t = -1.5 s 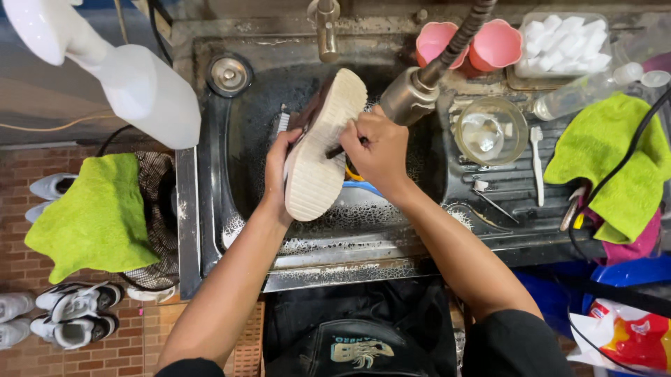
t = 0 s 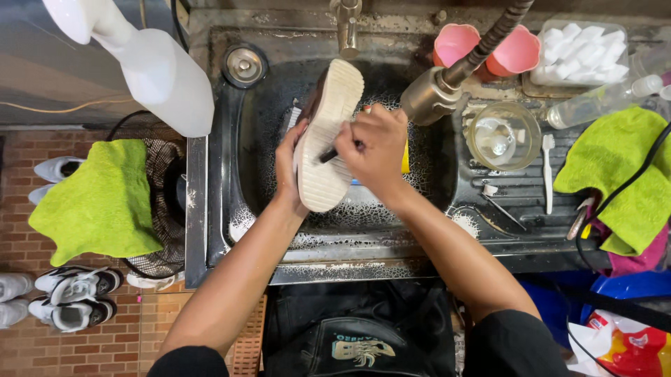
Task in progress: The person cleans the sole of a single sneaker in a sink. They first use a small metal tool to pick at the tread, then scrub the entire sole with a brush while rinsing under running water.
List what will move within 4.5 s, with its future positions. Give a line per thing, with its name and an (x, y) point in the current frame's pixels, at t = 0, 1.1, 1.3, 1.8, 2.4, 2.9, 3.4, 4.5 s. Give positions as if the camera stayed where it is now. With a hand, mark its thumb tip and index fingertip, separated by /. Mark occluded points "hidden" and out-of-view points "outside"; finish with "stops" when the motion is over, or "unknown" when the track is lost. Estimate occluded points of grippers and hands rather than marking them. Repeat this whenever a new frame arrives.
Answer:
brown sneaker with cream sole: (327, 136) (333, 143) (317, 145) (308, 93) (334, 118) (356, 126) (390, 146) (317, 108)
small black-handled brush: (340, 151) (383, 106) (372, 111) (370, 103) (366, 64) (358, 54) hidden (396, 134)
left hand: (308, 127)/(320, 124) (319, 128)/(326, 136) (295, 117)/(308, 134) (268, 120)/(293, 96) (349, 147)/(329, 100) (359, 155)/(344, 104) (391, 175)/(394, 133) (304, 128)/(300, 93)
right hand: (344, 128)/(356, 159) (387, 90)/(412, 121) (351, 165)/(378, 118) (334, 153)/(379, 128) (365, 78)/(356, 26) (376, 67)/(336, 22) (434, 102)/(431, 68) (397, 136)/(404, 151)

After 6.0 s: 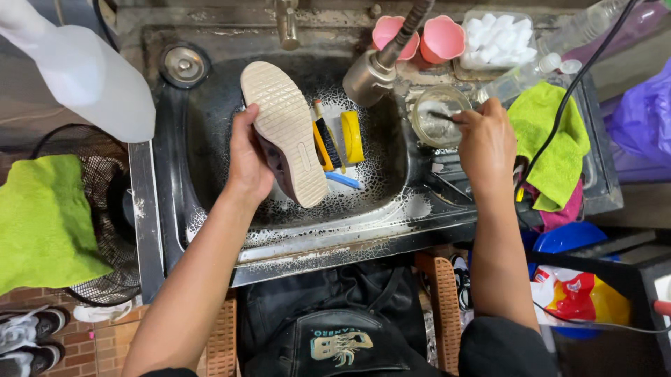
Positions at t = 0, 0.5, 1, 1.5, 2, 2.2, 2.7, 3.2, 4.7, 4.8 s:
brown sneaker with cream sole: (285, 134) (287, 136) (290, 133) (288, 134) (292, 140) (294, 138) (287, 134) (295, 137) stops
small black-handled brush: (451, 118) (390, 107) (313, 93) (298, 102) (285, 117) (288, 114) (314, 93) (301, 109) (313, 99) (325, 84)
left hand: (255, 115)/(275, 111) (250, 115)/(274, 109) (256, 112)/(283, 104) (251, 109)/(287, 106) (261, 109)/(295, 109) (262, 111)/(295, 110) (256, 110)/(287, 107) (269, 114)/(295, 110) (280, 119)/(304, 114) (276, 117)/(292, 111)
right hand: (464, 134)/(457, 129) (377, 102)/(376, 106) (316, 80)/(328, 105) (303, 86)/(314, 111) (293, 94)/(303, 121) (296, 95)/(307, 120) (325, 73)/(335, 104) (307, 88)/(316, 114) (322, 80)/(329, 105) (338, 65)/(349, 89)

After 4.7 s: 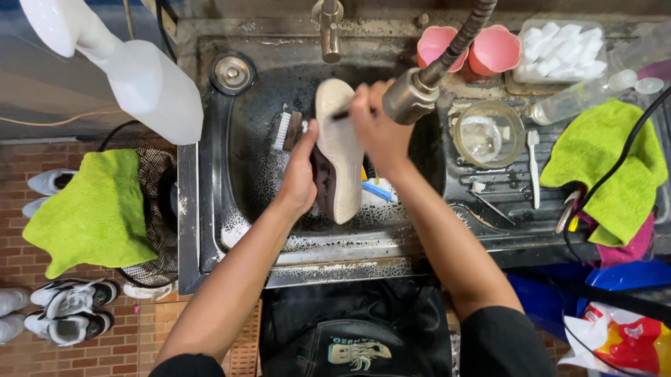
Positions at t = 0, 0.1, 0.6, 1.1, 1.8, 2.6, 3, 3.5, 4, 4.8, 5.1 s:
brown sneaker with cream sole: (338, 151) (335, 146) (338, 151) (343, 159) (326, 143) (334, 153) (328, 146) (329, 147) (322, 145) (323, 145) (318, 142)
small black-handled brush: (351, 113) (365, 99) (355, 106) (341, 116) (361, 98) (322, 134) (349, 109) (349, 115) (317, 139) (331, 127) (317, 137)
left hand: (317, 131)/(341, 126) (313, 128)/(329, 122) (321, 126)/(341, 126) (334, 131)/(350, 134) (304, 122)/(330, 121) (308, 121)/(335, 121) (298, 118)/(320, 115) (306, 123)/(320, 115) (295, 123)/(314, 113) (291, 121)/(321, 115) (285, 120)/(313, 113)
right hand: (361, 95)/(367, 119) (379, 80)/(389, 104) (373, 87)/(375, 112) (355, 91)/(359, 126) (370, 88)/(373, 114) (332, 116)/(344, 146) (360, 89)/(364, 124) (361, 92)/(366, 126) (323, 119)/(334, 149) (342, 108)/(348, 140) (325, 116)/(340, 148)

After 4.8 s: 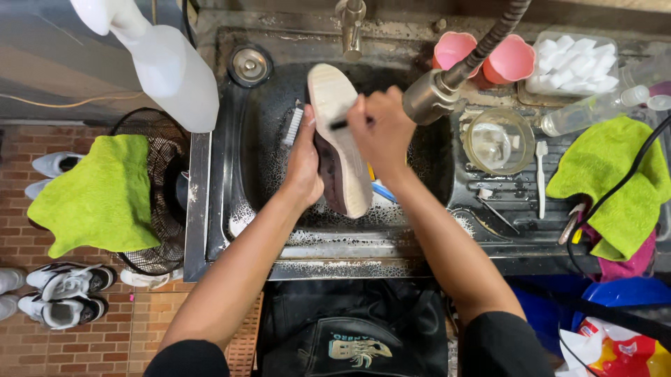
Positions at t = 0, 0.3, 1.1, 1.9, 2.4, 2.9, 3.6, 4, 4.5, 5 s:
brown sneaker with cream sole: (339, 140) (334, 137) (321, 132) (338, 139) (350, 150) (356, 151) (358, 161) (326, 137) (337, 142) (331, 135)
small black-handled brush: (349, 123) (335, 131) (356, 114) (366, 110) (350, 125) (380, 103) (377, 115) (363, 184) (509, 145) (444, 139)
left hand: (310, 114)/(339, 111) (304, 113)/(331, 108) (288, 109)/(316, 102) (310, 117)/(334, 113) (334, 124)/(353, 123) (339, 126)/(359, 129) (356, 127)/(369, 134) (305, 111)/(320, 100) (326, 128)/(337, 121) (321, 123)/(330, 117)
right hand: (362, 105)/(365, 136) (345, 111)/(357, 144) (371, 96)/(367, 128) (380, 91)/(381, 122) (365, 105)/(366, 137) (406, 88)/(416, 101) (388, 95)/(396, 121) (357, 171)/(373, 197) (522, 164)/(523, 150) (430, 128)/(441, 159)

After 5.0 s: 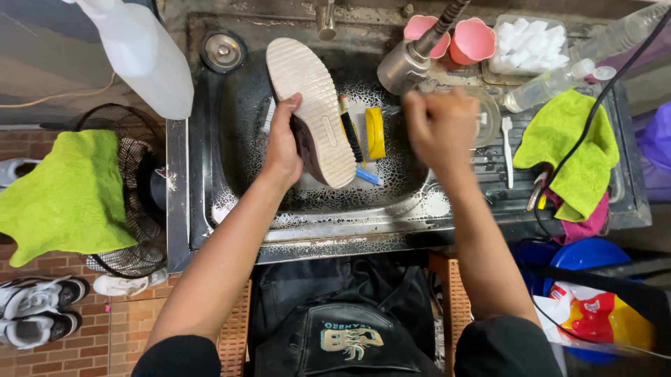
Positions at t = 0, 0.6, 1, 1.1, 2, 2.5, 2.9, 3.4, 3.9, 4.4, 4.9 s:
brown sneaker with cream sole: (310, 114) (301, 111) (307, 116) (303, 112) (319, 125) (292, 107) (290, 108) (284, 106) (289, 109) (298, 111) (307, 117)
small black-handled brush: (419, 112) (343, 108) (327, 127) (344, 113) (335, 115) (341, 124) (324, 140) (334, 126) (332, 128) (323, 137) (326, 126)
left hand: (300, 102)/(308, 97) (289, 100)/(296, 96) (299, 97)/(310, 95) (292, 98)/(304, 96) (315, 109)/(323, 106) (278, 93)/(281, 95) (276, 95)/(278, 97) (269, 94)/(270, 96) (275, 94)/(276, 96) (288, 100)/(289, 100) (299, 100)/(301, 98)
right hand: (405, 100)/(417, 130) (356, 93)/(365, 117) (333, 107)/(349, 132) (356, 96)/(367, 120) (343, 94)/(353, 123) (348, 109)/(363, 134) (327, 121)/(341, 147) (341, 111)/(356, 136) (334, 112)/(350, 136) (327, 119)/(341, 143) (329, 108)/(343, 136)

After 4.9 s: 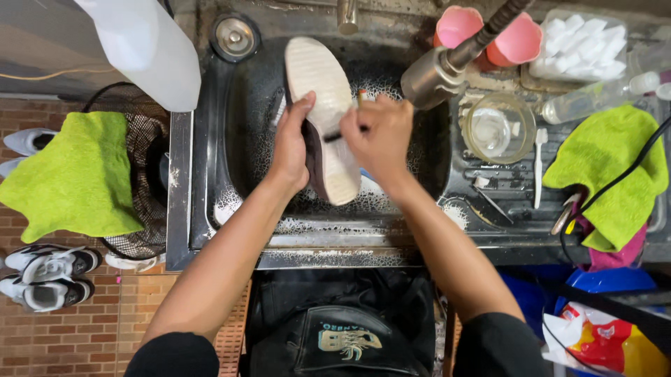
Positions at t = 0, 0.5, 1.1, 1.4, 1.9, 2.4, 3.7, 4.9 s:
brown sneaker with cream sole: (322, 120) (325, 119) (330, 122) (336, 126) (346, 132) (357, 142) (361, 138) (311, 117)
small black-handled brush: (342, 134) (359, 122) (362, 118) (366, 113) (385, 99) (385, 115) (396, 91) (368, 153)
left hand: (315, 102)/(317, 98) (318, 97)/(321, 94) (324, 105)/(321, 92) (329, 103)/(332, 94) (341, 119)/(348, 110) (367, 146)/(369, 128) (368, 140)/(367, 127) (286, 94)/(302, 85)
right hand: (347, 115)/(359, 146) (369, 104)/(375, 138) (369, 100)/(376, 130) (376, 96)/(382, 129) (403, 85)/(413, 100) (403, 108)/(408, 96) (416, 90)/(427, 87) (383, 141)/(395, 172)

